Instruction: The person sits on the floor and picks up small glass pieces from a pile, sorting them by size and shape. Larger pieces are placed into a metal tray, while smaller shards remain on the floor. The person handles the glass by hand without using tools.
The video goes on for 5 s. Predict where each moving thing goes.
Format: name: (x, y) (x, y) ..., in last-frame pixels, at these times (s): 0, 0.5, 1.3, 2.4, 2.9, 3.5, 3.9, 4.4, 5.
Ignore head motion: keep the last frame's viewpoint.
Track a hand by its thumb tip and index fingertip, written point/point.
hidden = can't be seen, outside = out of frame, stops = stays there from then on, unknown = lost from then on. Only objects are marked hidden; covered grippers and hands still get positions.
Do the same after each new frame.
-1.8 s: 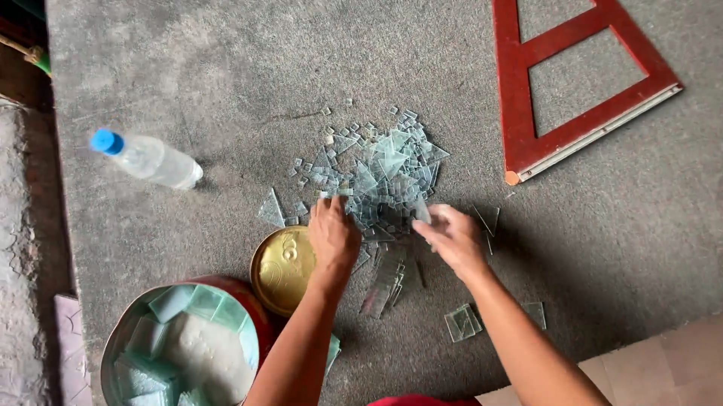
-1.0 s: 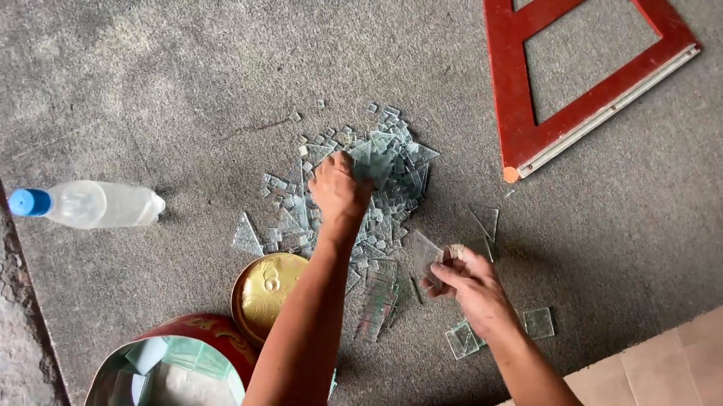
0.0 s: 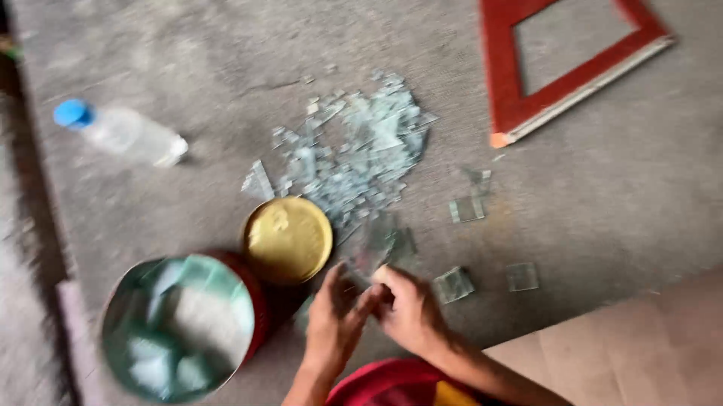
stack of large glass triangles: (361, 277) (361, 355) (290, 363) (219, 334) hidden hidden hidden hidden hidden
left hand: (373, 288)/(354, 263) (368, 356)/(368, 322) (296, 369)/(299, 350) (226, 346)/(229, 350) (255, 229)/(255, 223) (308, 163)/(292, 162) (268, 153)/(263, 146) (308, 162)/(281, 153) (287, 151)/(281, 150)
right hand: (370, 297)/(380, 297) outside/(336, 314) outside/(345, 327) (347, 369)/(349, 325) (401, 248)/(401, 244) (356, 210)/(362, 192) (358, 212)/(359, 198) (378, 177)/(378, 179) (365, 188)/(363, 178)

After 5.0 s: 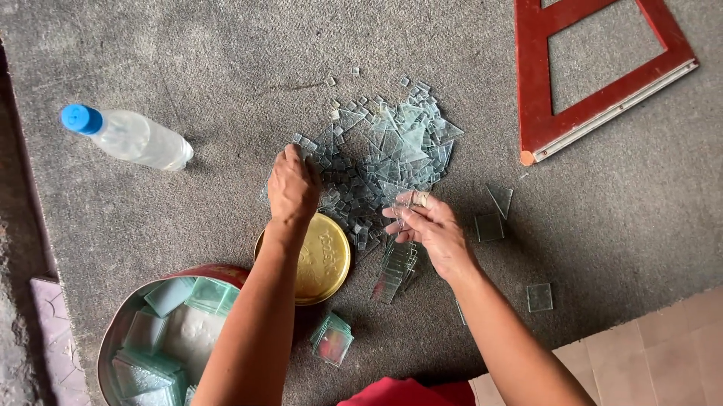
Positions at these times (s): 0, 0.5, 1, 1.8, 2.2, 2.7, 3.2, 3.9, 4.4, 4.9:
bunch of clear glass triangles: (305, 174) (305, 180) (336, 204) (267, 308) (225, 398) outside outside outside (126, 378) (146, 373)
single clear glass triangle: (273, 195) (273, 195) (273, 195) (273, 195) (250, 195) outside outside outside (124, 379) (145, 374)
left hand: (309, 160)/(302, 158) (297, 181)/(294, 169) (342, 203)/(344, 195) (243, 308)/(278, 280) (206, 403)/(228, 360) outside/(225, 391) outside outside outside outside
right hand: (402, 210)/(397, 198) (375, 211)/(372, 209) (405, 220)/(404, 218) (313, 216)/(318, 218) (251, 207)/(260, 197) outside/(230, 403) outside outside (125, 377)/(132, 380) (134, 383)/(137, 357)

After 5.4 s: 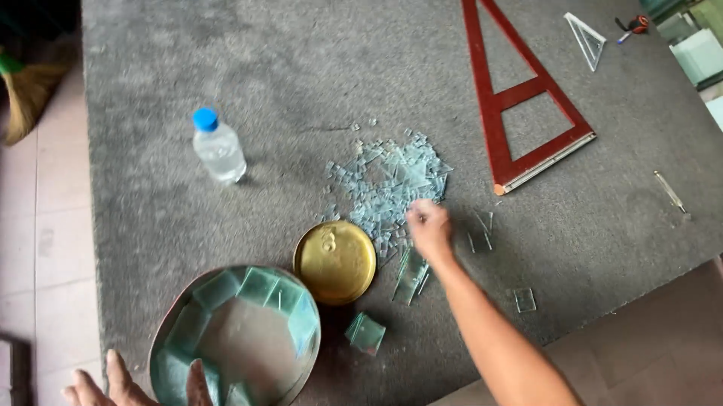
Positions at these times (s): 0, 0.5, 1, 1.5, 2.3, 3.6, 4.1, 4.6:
handful of small glass triangles: hidden (439, 183) (445, 171) (482, 174) (496, 219) (386, 174) (388, 221) (383, 220)
right hand: (409, 217)/(404, 210) (434, 187)/(438, 184) (441, 180)/(441, 175) (479, 180)/(480, 174) (491, 226)/(497, 217) (405, 180)/(406, 175) (418, 174)/(415, 172) (403, 174)/(403, 174)

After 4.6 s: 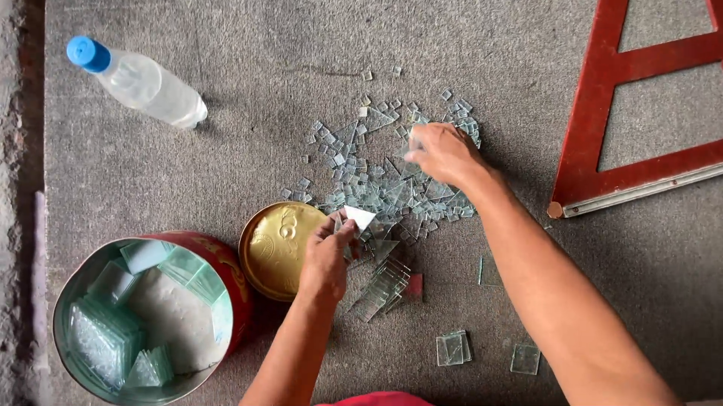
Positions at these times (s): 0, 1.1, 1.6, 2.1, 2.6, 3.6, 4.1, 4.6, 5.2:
handful of small glass triangles: (357, 219) (330, 289) (303, 322) (265, 362) (225, 376) outside outside outside outside
left hand: (351, 223)/(351, 217) (312, 260)/(330, 264) (278, 299)/(309, 280) (215, 341)/(269, 308) (162, 351)/(234, 329) outside outside/(143, 405) outside/(157, 385) outside/(150, 388)
right hand: (411, 157)/(413, 156) (395, 245)/(394, 215) (383, 248)/(388, 240) (380, 241)/(386, 230) (278, 335)/(293, 325) outside outside outside outside/(156, 404)

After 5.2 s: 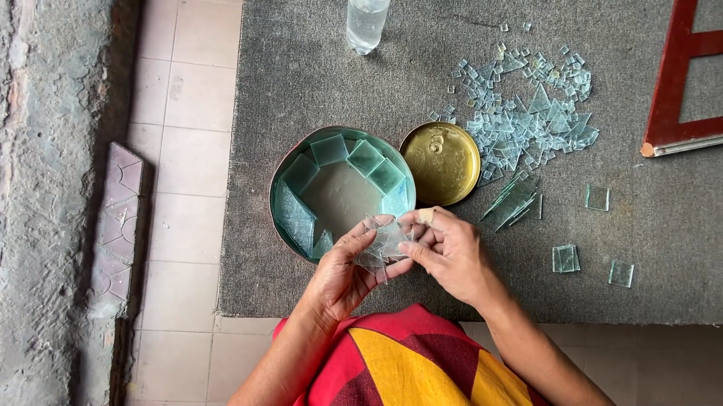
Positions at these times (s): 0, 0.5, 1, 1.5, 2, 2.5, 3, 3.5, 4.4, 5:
handful of small glass triangles: (384, 245) (387, 241) (389, 241) (388, 235) (392, 227) (390, 232) (384, 237) (418, 247) (421, 268) (412, 261)
left hand: (373, 230)/(391, 219) (385, 222)/(401, 213) (385, 221)/(393, 216) (383, 215)/(391, 214) (382, 209)/(389, 207) (398, 222)/(399, 213) (386, 207)/(397, 212) (420, 235)/(427, 240) (417, 265)/(435, 265) (382, 228)/(421, 238)
right hand: (406, 239)/(404, 226) (398, 237)/(396, 213) (409, 229)/(410, 223) (428, 223)/(428, 222) (436, 210)/(434, 217) (406, 217)/(407, 213) (396, 246)/(400, 233) (445, 242)/(447, 231) (436, 257)/(433, 244) (439, 267)/(442, 253)

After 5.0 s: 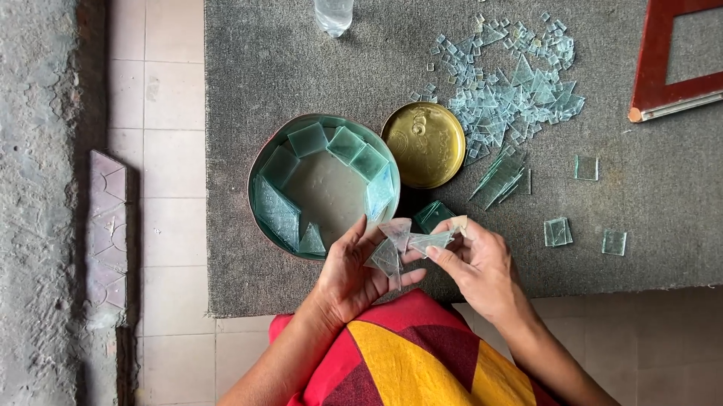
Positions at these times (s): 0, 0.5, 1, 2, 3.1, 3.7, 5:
handful of small glass triangles: (401, 246) (402, 242) (404, 247) (399, 252) (434, 276) (356, 234) (310, 242)
left hand: (368, 215)/(408, 222) (382, 221)/(408, 217) (380, 230)/(404, 233) (403, 244)/(415, 234) (359, 281)/(358, 261) (295, 296)/(298, 281) (282, 287)/(284, 277)
right hand: (428, 250)/(431, 235) (416, 246)/(420, 214) (420, 241)/(420, 220) (427, 240)/(425, 217) (434, 280)/(433, 275) (365, 244)/(358, 210) (312, 243)/(311, 222)

